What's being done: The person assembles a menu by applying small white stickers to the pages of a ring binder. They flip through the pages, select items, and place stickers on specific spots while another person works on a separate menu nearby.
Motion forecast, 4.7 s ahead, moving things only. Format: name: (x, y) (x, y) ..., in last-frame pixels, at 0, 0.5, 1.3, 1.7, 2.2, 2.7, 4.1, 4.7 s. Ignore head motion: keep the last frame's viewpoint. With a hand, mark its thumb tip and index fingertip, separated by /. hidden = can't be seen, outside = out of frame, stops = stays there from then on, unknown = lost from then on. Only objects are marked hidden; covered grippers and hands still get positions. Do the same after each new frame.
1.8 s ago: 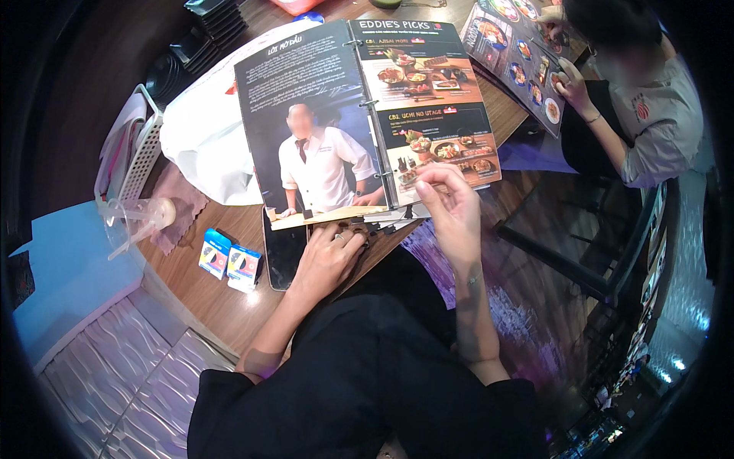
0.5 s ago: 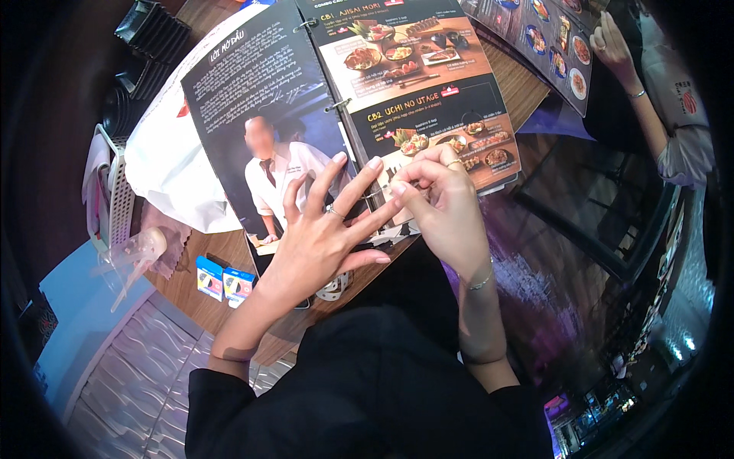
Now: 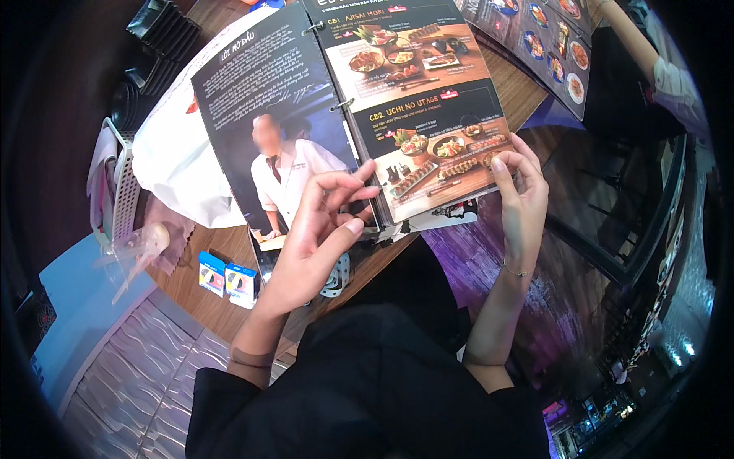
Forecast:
left hand: (358, 222)/(358, 182) (353, 200)/(351, 166) (385, 205)/(387, 155) (382, 207)/(385, 154) (379, 205)/(383, 154) (381, 205)/(383, 154) (380, 193)/(379, 154) (363, 176)/(356, 134)
right hand: (498, 159)/(497, 159) (518, 153)/(512, 148) (450, 191)/(455, 189) (396, 196)/(401, 194) (393, 192)/(399, 188) (392, 188)/(398, 186) (495, 191)/(504, 174) (484, 189)/(495, 164)

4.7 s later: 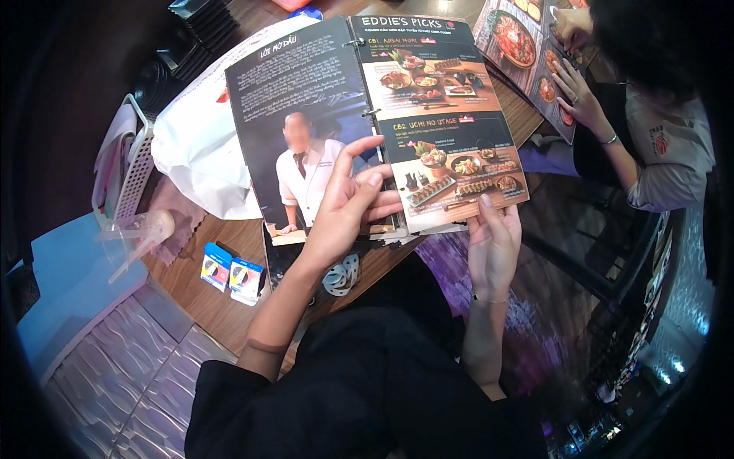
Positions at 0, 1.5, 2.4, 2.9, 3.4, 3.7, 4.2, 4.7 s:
left hand: (386, 177)/(380, 142) (390, 185)/(368, 159) (372, 183)/(362, 164) (392, 186)/(372, 160) (294, 204)/(311, 186) (230, 193)/(240, 171) (274, 194)/(240, 165) (272, 193)/(241, 166)
right hand: (487, 198)/(496, 178) (488, 202)/(508, 179) (489, 198)/(506, 176) (479, 206)/(511, 176) (352, 247)/(330, 205) (334, 266)/(310, 241) (484, 187)/(509, 174) (520, 180)/(528, 175)

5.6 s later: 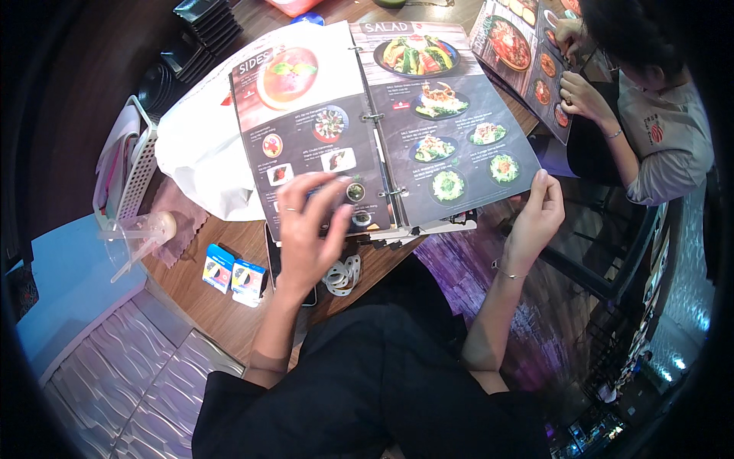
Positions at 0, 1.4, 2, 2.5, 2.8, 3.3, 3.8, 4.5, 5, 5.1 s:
left hand: (343, 208)/(341, 181) (371, 197)/(379, 184) (371, 209)/(385, 193) (352, 201)/(363, 187) (240, 201)/(266, 180) (269, 197)/(264, 180) (270, 196)/(261, 182) (318, 203)/(317, 182) (402, 206)/(396, 177) (400, 203)/(395, 177)
right hand: (544, 173)/(532, 175) (452, 188)/(448, 164) (444, 198)/(444, 176) (401, 227)/(400, 201) (345, 254)/(332, 222) (482, 188)/(504, 173) (517, 185)/(521, 185) (531, 187)/(529, 189) (475, 203)/(473, 186) (446, 209)/(440, 194)

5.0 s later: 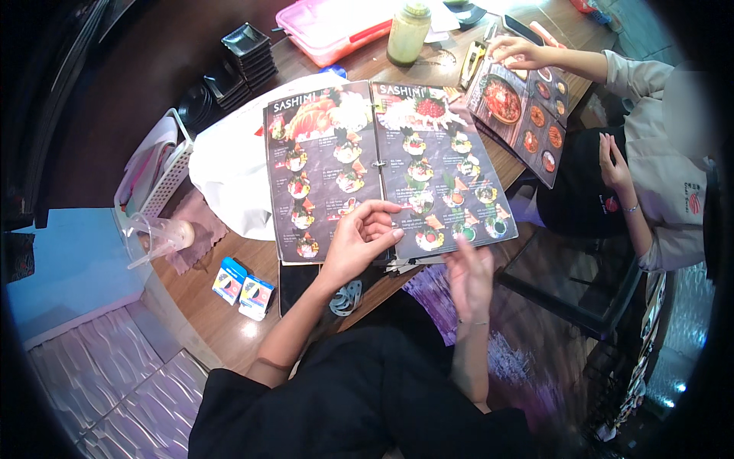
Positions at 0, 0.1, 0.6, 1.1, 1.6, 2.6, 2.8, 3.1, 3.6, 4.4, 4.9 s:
ring binder menu: (380, 168) (380, 167) (380, 169) (384, 176) (385, 170) (390, 154) (382, 165) (379, 170) stops
yellow utility knives: (471, 64) (471, 64) (471, 64) (471, 64) (466, 74) (454, 275) (448, 280) (453, 256) (433, 251) (434, 254) (431, 259)
left hand: (402, 236)/(399, 212) (401, 234)/(398, 212) (399, 233)/(398, 220) (403, 243)/(400, 238) (391, 242)/(386, 234) (373, 219)/(376, 188) (384, 231)/(388, 197) (399, 250)/(399, 206) (394, 250)/(394, 211) (388, 251)/(390, 210) (389, 246)/(392, 210)
right hand: (465, 236)/(463, 222) (439, 241)/(435, 229) (441, 256)/(437, 263) (490, 84)/(480, 74) (463, 71)/(452, 66) (468, 258)/(450, 242) (455, 275)/(442, 251) (442, 272)/(435, 242) (421, 268)/(408, 237) (417, 267)/(406, 237) (412, 266)/(403, 240)

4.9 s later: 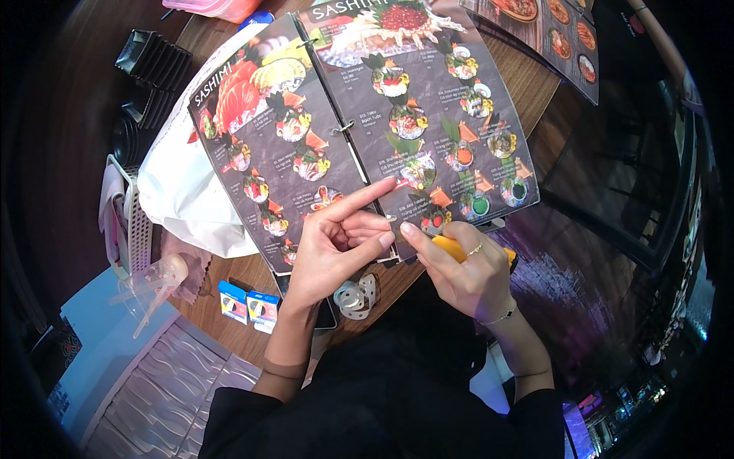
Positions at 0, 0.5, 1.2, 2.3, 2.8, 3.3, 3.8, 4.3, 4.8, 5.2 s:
yellow utility knives: (453, 247) (454, 249) (456, 249) (468, 259) (467, 272) (464, 270) (464, 266) (465, 265) (456, 267) (450, 261)
left hand: (390, 238)/(385, 182) (388, 237)/(383, 183) (391, 236)/(388, 183) (396, 236)/(390, 190) (396, 232)/(389, 211) (390, 225)/(386, 215) (380, 214)/(380, 206) (388, 227)/(389, 211) (379, 236)/(389, 219) (379, 224)/(387, 211)
right hand: (430, 252)/(407, 229) (429, 254)/(407, 232) (427, 260)/(409, 224) (461, 254)/(453, 205) (441, 243)/(442, 239) (442, 231)/(437, 235) (437, 232)/(434, 238) (444, 230)/(442, 230) (435, 232)/(431, 236) (417, 228)/(423, 230)

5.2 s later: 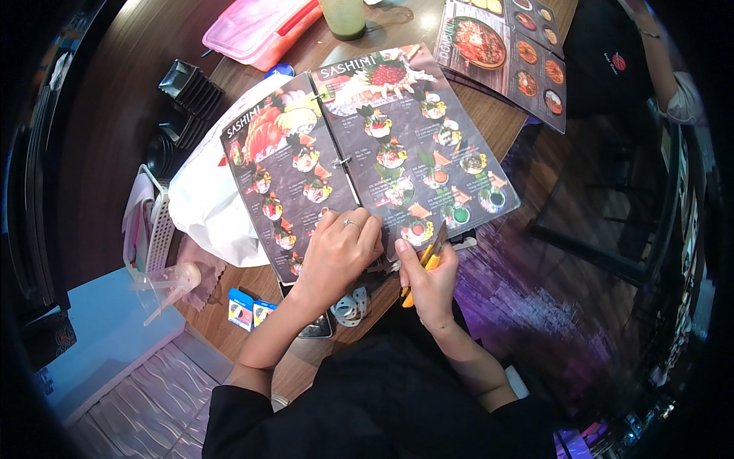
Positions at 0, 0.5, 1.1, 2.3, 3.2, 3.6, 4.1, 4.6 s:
ring binder menu: (344, 165) (346, 166) (345, 166) (346, 164) (329, 167) (352, 165) stops
yellow utility knives: (425, 267) (425, 268) (423, 269) (431, 265) (395, 279) (401, 289) (414, 271) (435, 277)
left hand: (369, 240)/(375, 227) (364, 228)/(364, 220) (357, 237)/(353, 234) (226, 278)/(227, 275) (277, 287)/(298, 255) (354, 267)/(362, 253) (359, 267)/(358, 251) (362, 266)/(361, 251)
right hand: (400, 242)/(405, 245) (400, 243)/(400, 249) (401, 243)/(397, 247) (418, 231)/(427, 220) (365, 273)/(339, 257) (376, 281)/(368, 266) (395, 269)/(401, 227) (394, 269)/(381, 235)

